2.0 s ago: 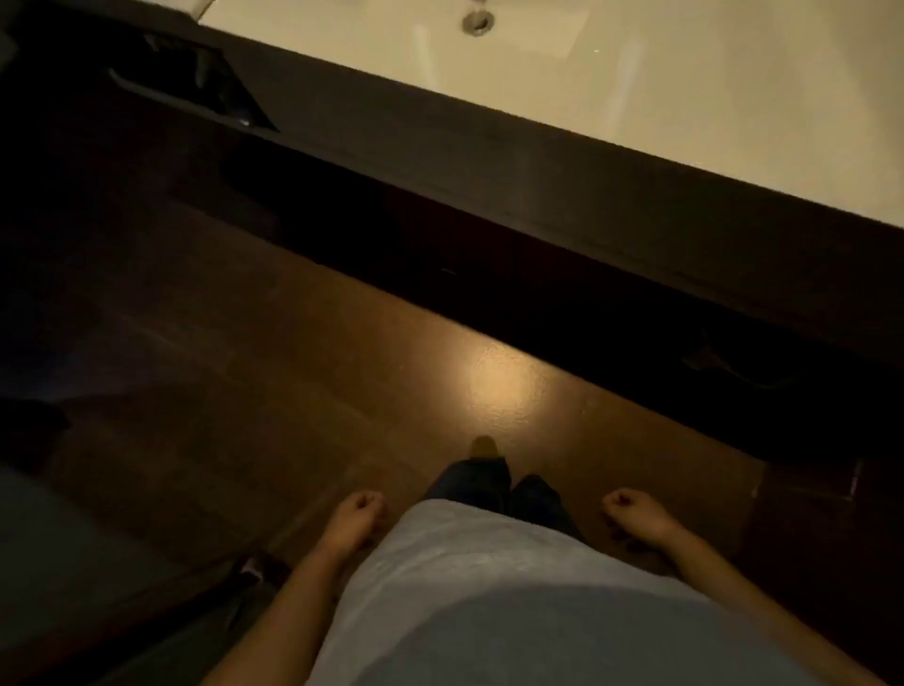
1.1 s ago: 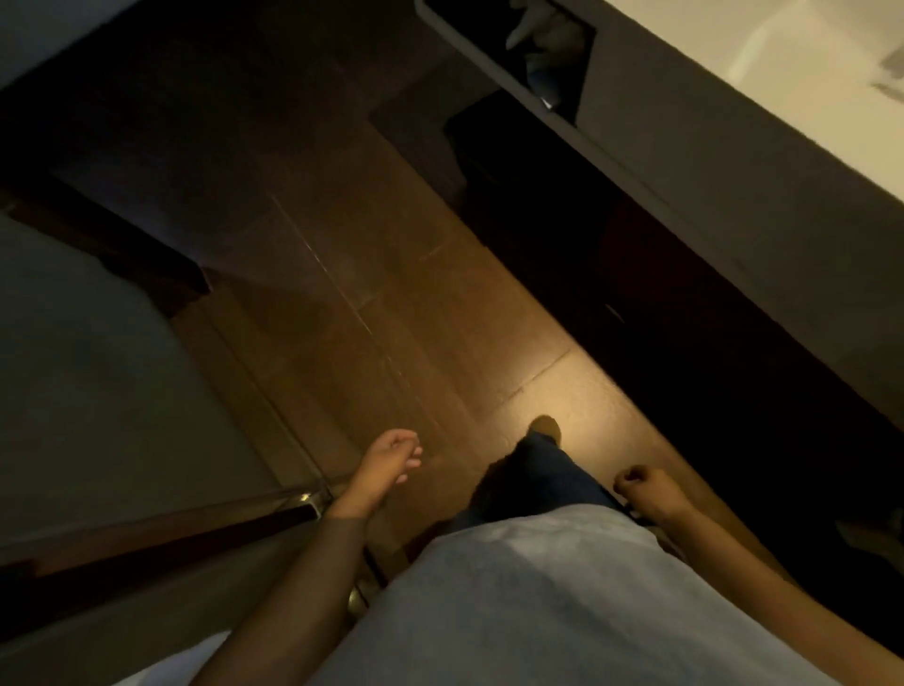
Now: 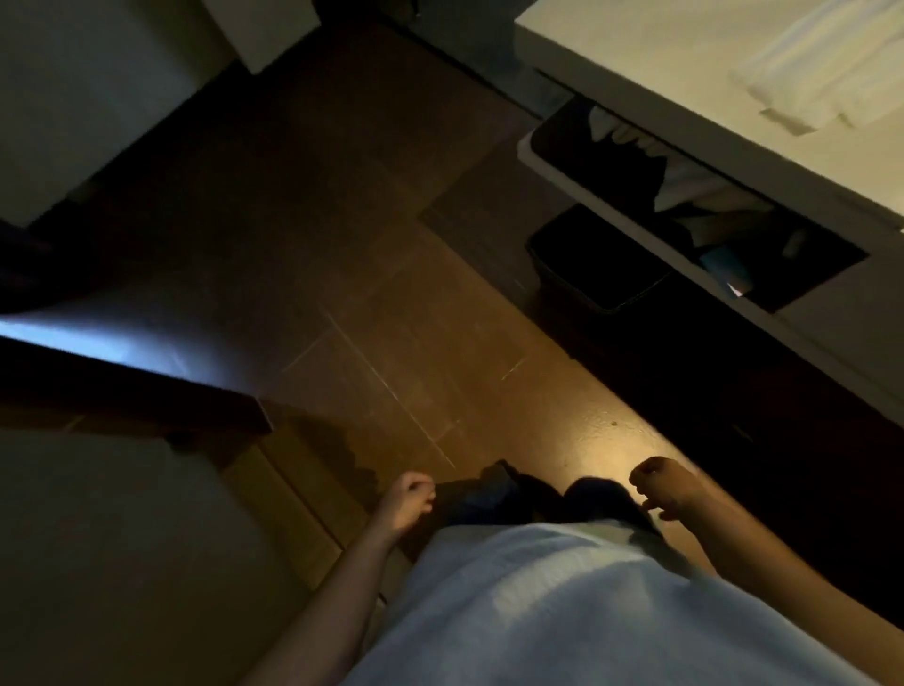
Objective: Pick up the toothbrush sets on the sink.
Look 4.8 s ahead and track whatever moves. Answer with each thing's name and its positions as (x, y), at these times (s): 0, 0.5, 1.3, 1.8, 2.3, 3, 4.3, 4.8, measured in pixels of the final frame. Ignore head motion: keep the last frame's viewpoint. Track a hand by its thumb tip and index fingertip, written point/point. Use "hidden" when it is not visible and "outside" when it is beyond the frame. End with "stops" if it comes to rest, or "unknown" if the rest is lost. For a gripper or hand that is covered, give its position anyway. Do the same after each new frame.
white toothbrush packet: (873, 71) (873, 71) (873, 71) (873, 71) outside (856, 104) (876, 83) (862, 101)
white toothbrush packet: (845, 68) (845, 68) (845, 68) (845, 68) (876, 50) (848, 80) (874, 56) (861, 70)
white toothbrush packet: (822, 54) (822, 54) (822, 54) (822, 54) (842, 49) (852, 52) (879, 33) (834, 85)
white toothbrush packet: (791, 42) (791, 42) (791, 42) (791, 42) (821, 34) (833, 43) (851, 28) (815, 78)
left hand: (427, 484)/(433, 483) (456, 360)/(462, 366) (571, 226)/(579, 222) (804, 2)/(774, 3) (821, 76)/(797, 40) (815, 65)/(812, 66) (847, 47)/(856, 55) (802, 88)/(799, 101)
right hand: (631, 476)/(632, 483) (635, 410)/(636, 423) (706, 278)/(704, 279) (884, 42)/outside (828, 94)/(852, 91) (855, 82)/(875, 88) (872, 49)/(894, 68) (849, 93)/(854, 87)

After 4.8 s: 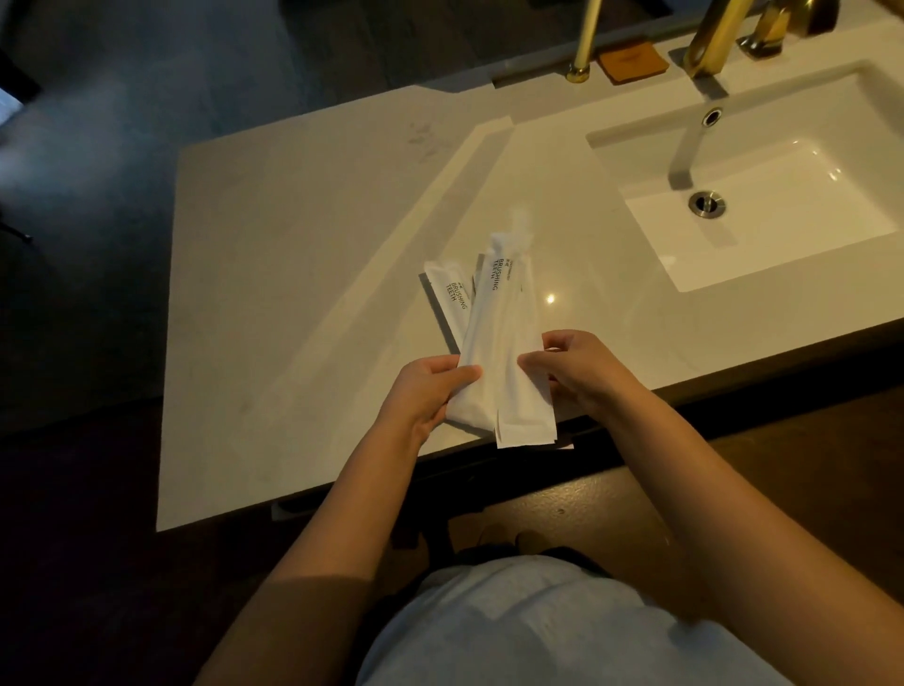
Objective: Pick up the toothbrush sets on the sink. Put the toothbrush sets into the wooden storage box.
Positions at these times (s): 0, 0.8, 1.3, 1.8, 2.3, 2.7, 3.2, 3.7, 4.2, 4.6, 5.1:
white toothbrush packet: (523, 347) (772, 502) outside outside outside outside outside outside outside outside outside
white toothbrush packet: (508, 347) (735, 497) outside outside outside outside outside outside outside hidden hidden
white toothbrush packet: (484, 337) (670, 471) (807, 613) outside outside outside outside outside outside outside outside
white toothbrush packet: (460, 332) (627, 436) (777, 569) (887, 522) outside outside outside outside outside outside outside
left hand: (478, 370)/(479, 366) (613, 496)/(627, 482) (758, 623)/(755, 599) (877, 567)/(867, 549) outside outside outside outside outside outside outside
right hand: (518, 360)/(518, 358) (769, 531)/(774, 520) outside outside outside outside outside outside outside outside outside

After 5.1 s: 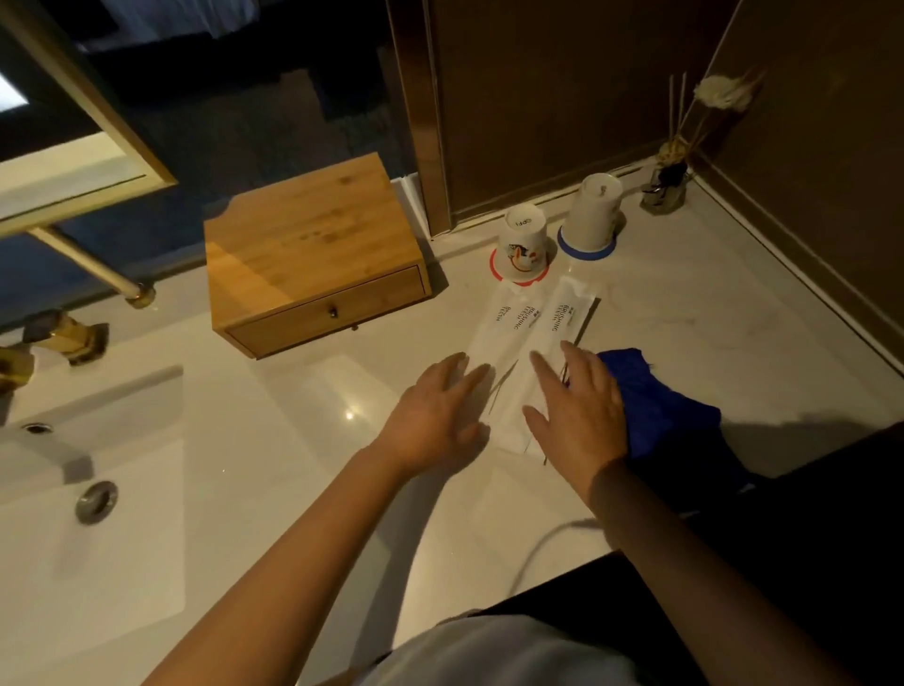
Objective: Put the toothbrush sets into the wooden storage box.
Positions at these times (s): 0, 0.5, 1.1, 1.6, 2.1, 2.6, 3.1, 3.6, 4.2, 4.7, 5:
white toothbrush packet: (548, 361) (539, 359) (521, 358) (521, 358) (521, 358) (521, 358) (521, 358) (544, 359) (332, 337) stops
white toothbrush packet: (508, 351) (492, 356) (486, 351) stops
white toothbrush packet: (489, 339) (477, 345) (468, 342) stops
wooden storage box drawer: (331, 313) (331, 313) (331, 313) (335, 313) (350, 357) stops
left hand: (490, 422)/(486, 362) (471, 439)/(477, 384) (291, 275)/(296, 237) (290, 272)/(296, 237) (291, 272)/(296, 237) (292, 272)/(296, 237) (292, 274)/(297, 238) (292, 273)/(297, 237) stops
right hand: (525, 401)/(537, 341) (495, 410)/(504, 367) (330, 302)/(343, 332) (326, 319)/(323, 332) (351, 389)/(345, 396) (350, 398)/(346, 406) (516, 356)/(566, 330) (555, 350)/(561, 351) (345, 304)/(330, 314) (294, 388)/(314, 356) (289, 376)/(312, 343)

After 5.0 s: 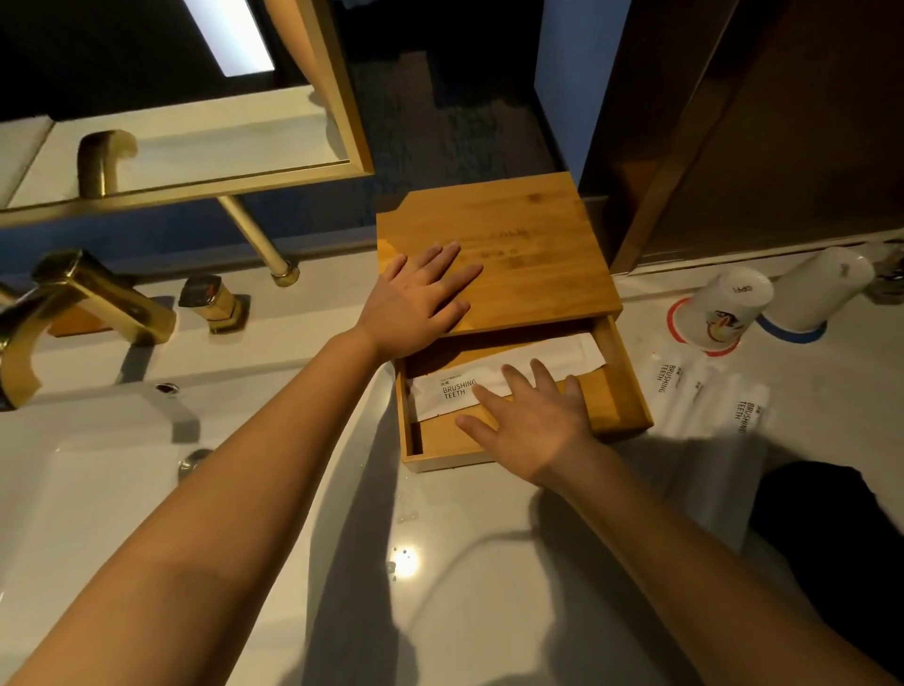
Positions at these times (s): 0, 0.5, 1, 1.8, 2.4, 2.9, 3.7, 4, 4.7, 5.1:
white toothbrush packet: (506, 376) (503, 355) (497, 334) stops
white toothbrush packet: (733, 464) (733, 464) (733, 464) (733, 464) (733, 464) (733, 464) (744, 457) (719, 379) (507, 392) (509, 380)
wooden storage box drawer: (524, 407) (524, 407) (524, 407) (518, 422) (520, 431) stops
right hand: (459, 413)/(473, 374) (453, 407)/(475, 363) (479, 366)/(486, 335) (497, 466)/(489, 459) (534, 474)/(530, 462) (695, 474)/(748, 459) (755, 441)/(774, 428) (733, 363)/(732, 339) (493, 411)/(479, 369) (463, 428)/(467, 381)

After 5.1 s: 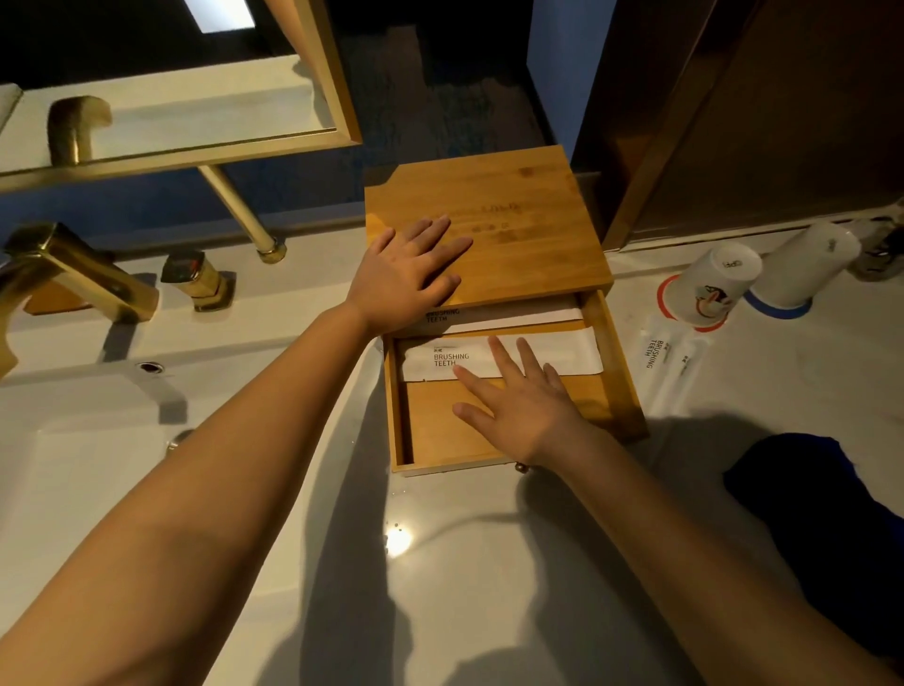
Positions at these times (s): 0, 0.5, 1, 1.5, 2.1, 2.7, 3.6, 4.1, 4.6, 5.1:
white toothbrush packet: (672, 396) (672, 396) (672, 396) (672, 396) (706, 413) (582, 369) (504, 390) (505, 395) (500, 390) (500, 390)
right hand: (455, 403)/(458, 357) (478, 395)/(478, 351) (502, 385)/(491, 353) (658, 408)/(697, 392) (729, 409)/(725, 403) (598, 340)/(588, 334) (510, 404)/(510, 375) (479, 442)/(501, 389) (495, 427)/(496, 384) (639, 401)/(678, 406)

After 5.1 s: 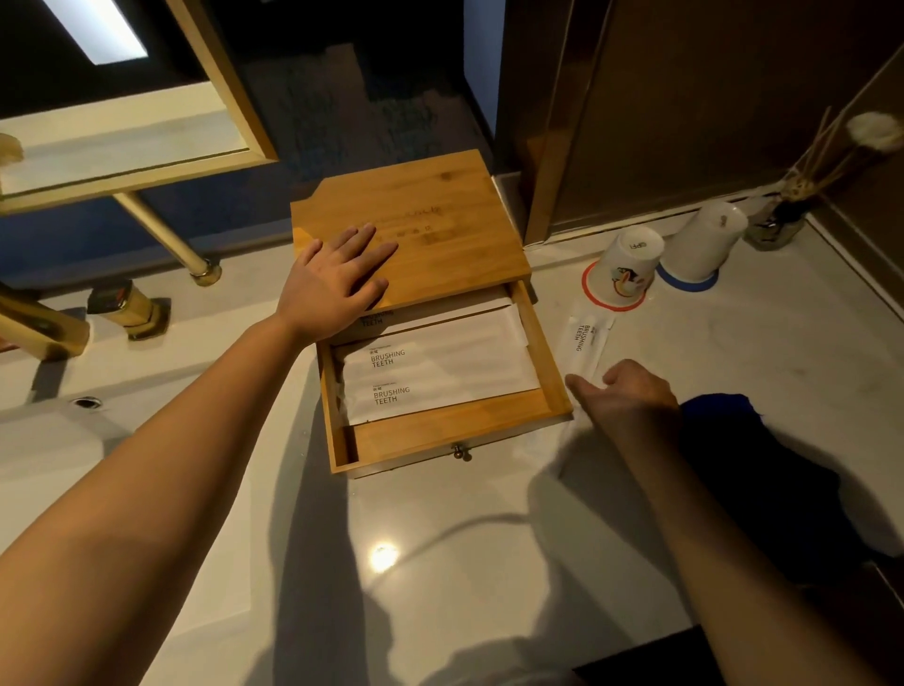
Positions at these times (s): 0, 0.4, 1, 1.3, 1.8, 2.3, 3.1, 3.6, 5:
white toothbrush packet: (431, 345) (431, 345) (431, 345) (431, 345) (431, 345) (431, 345) (431, 345) (431, 345) (424, 320)
white toothbrush packet: (439, 383) (439, 383) (439, 383) (439, 383) (439, 383) (439, 383) (439, 383) (439, 383) (435, 345)
white toothbrush packet: (572, 379) (589, 373) (605, 402) (541, 307) (423, 389) (425, 419) (435, 416) (434, 416) (425, 373)
wooden storage box drawer: (446, 396) (446, 396) (446, 396) (446, 396) (446, 396) (446, 396) (446, 396) (446, 396) (440, 368)
right hand: (568, 380)/(606, 382) (573, 387)/(599, 382) (598, 400)/(612, 385) (571, 331)/(564, 297) (453, 367)/(422, 350) (438, 420)/(434, 398) (397, 423)/(398, 377) (405, 426)/(396, 379) (446, 401)/(434, 421)

